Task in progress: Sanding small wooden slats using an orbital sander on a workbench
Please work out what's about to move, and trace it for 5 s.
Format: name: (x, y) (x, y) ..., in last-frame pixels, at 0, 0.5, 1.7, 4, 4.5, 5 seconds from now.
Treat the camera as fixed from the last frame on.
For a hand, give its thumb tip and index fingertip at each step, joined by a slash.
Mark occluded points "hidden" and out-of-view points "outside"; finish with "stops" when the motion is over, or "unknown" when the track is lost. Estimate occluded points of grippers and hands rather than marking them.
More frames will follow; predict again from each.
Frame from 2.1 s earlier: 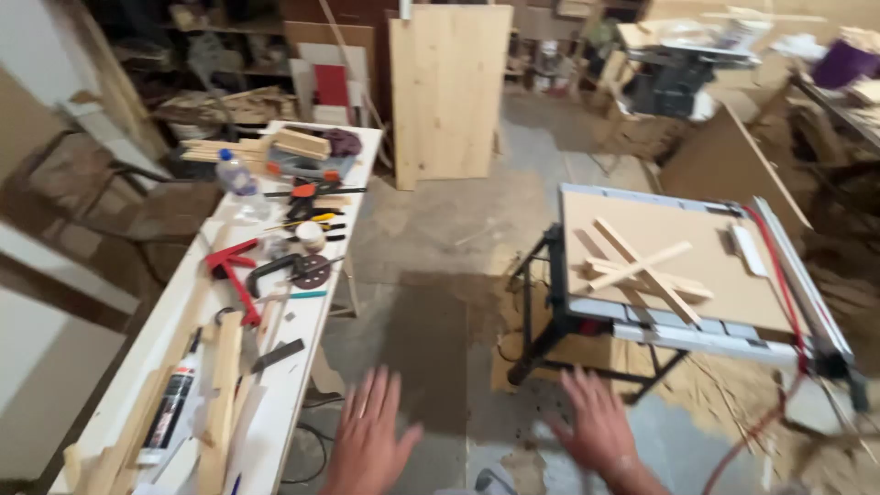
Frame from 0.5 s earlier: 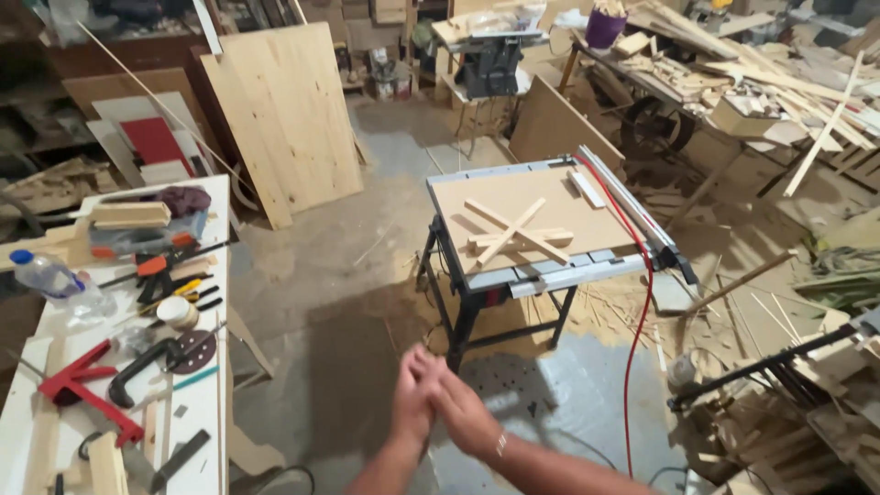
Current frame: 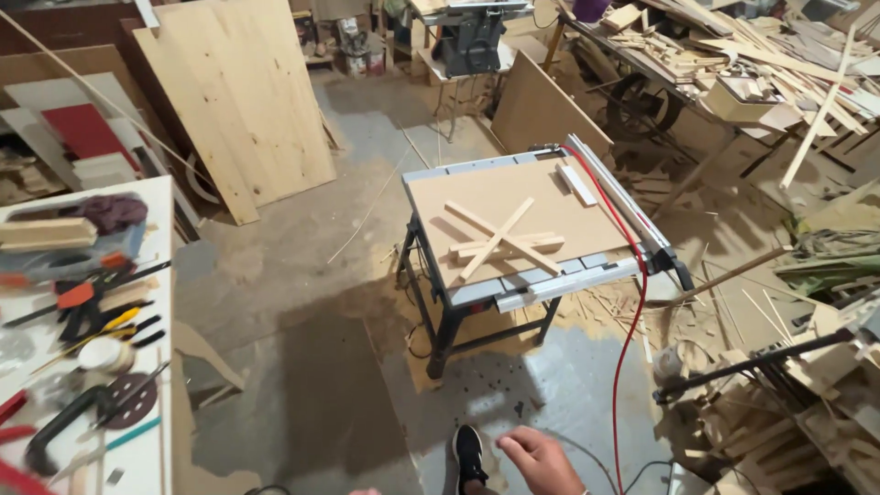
X-shaped wooden slat cross: (499, 237) (499, 237) (549, 217) (552, 222) (552, 222) hidden
bunch of notched wooden slats: (509, 247) (509, 247) (426, 211) hidden hidden hidden
red air hose with blow gun: (628, 237) (628, 237) (628, 237) (751, 219) (683, 381) outside
right hand: (501, 439)/(498, 448) (546, 277)/(543, 283) (580, 237)/(584, 234) (780, 187)/(767, 192) (765, 375)/(739, 381) outside

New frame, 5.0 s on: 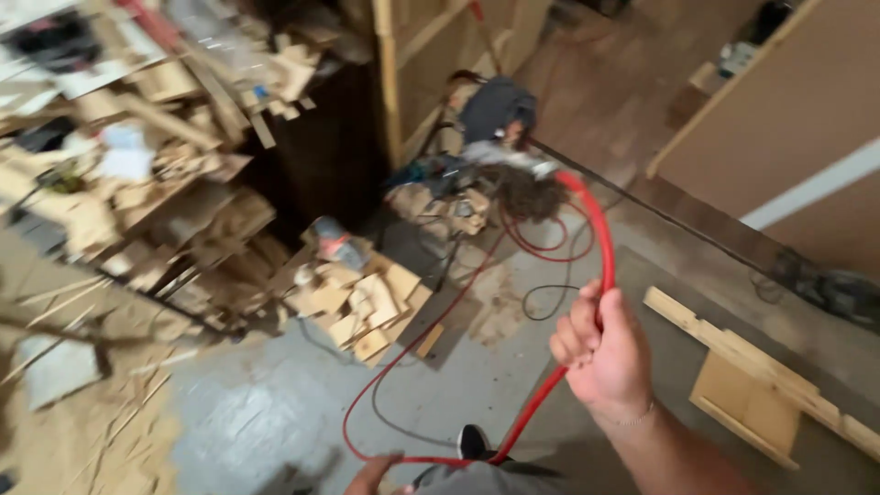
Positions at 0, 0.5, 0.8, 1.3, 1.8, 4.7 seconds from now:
red air hose with blow gun: (602, 261) (692, 232) (611, 132) (520, 36) (470, 31) (423, 114)
gray and orange orbital sander: (337, 245) (337, 245) (337, 245) (337, 245) (337, 245) (307, 256)
left hand: (413, 488)/(402, 454) (498, 338)/(498, 342) (460, 255)/(463, 263) (457, 114)/(453, 125) (452, 73)/(457, 87) (343, 247)/(304, 260)
right hand: (616, 291)/(585, 298) (834, 131)/(817, 136) (777, 76)/(771, 77) (597, 65)/(599, 78) (540, 78)/(553, 86) (458, 209)/(460, 211)

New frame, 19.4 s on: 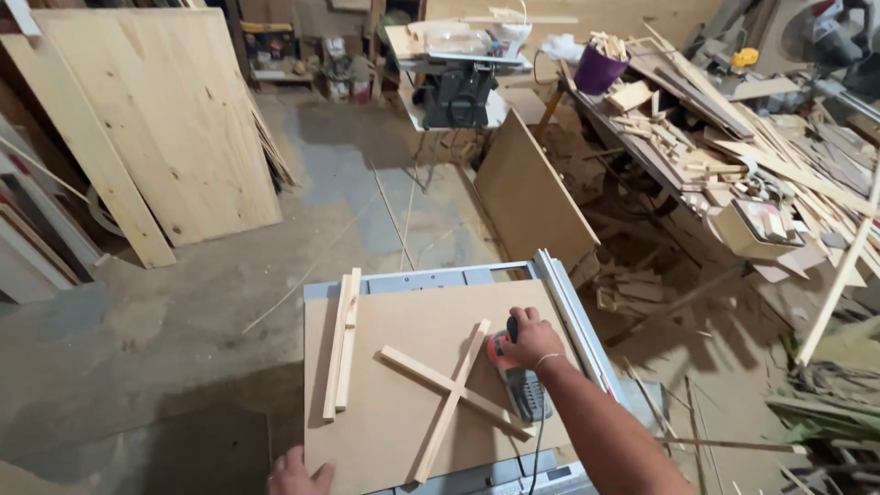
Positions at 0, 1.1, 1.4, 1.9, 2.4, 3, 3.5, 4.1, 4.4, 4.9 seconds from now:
gray and orange orbital sander: (517, 368) (465, 372) (454, 367) (475, 333) (460, 352) (425, 343) (391, 318) (448, 365) (467, 338) (496, 325)
left hand: (335, 462)/(304, 455) (415, 428)/(418, 424) (418, 420)/(418, 407) (420, 425)/(421, 395) (411, 422)/(423, 395) (425, 429)/(419, 404) (427, 424)/(420, 396) (417, 418)/(420, 396) (418, 425)/(419, 398) (421, 427)/(418, 397)
right hand: (502, 343)/(512, 313) (463, 376)/(462, 338) (452, 374)/(454, 333) (471, 333)/(477, 298) (458, 354)/(463, 318) (424, 350)/(425, 311) (395, 322)/(390, 286) (448, 373)/(448, 333) (465, 346)/(469, 308) (493, 320)/(501, 283)

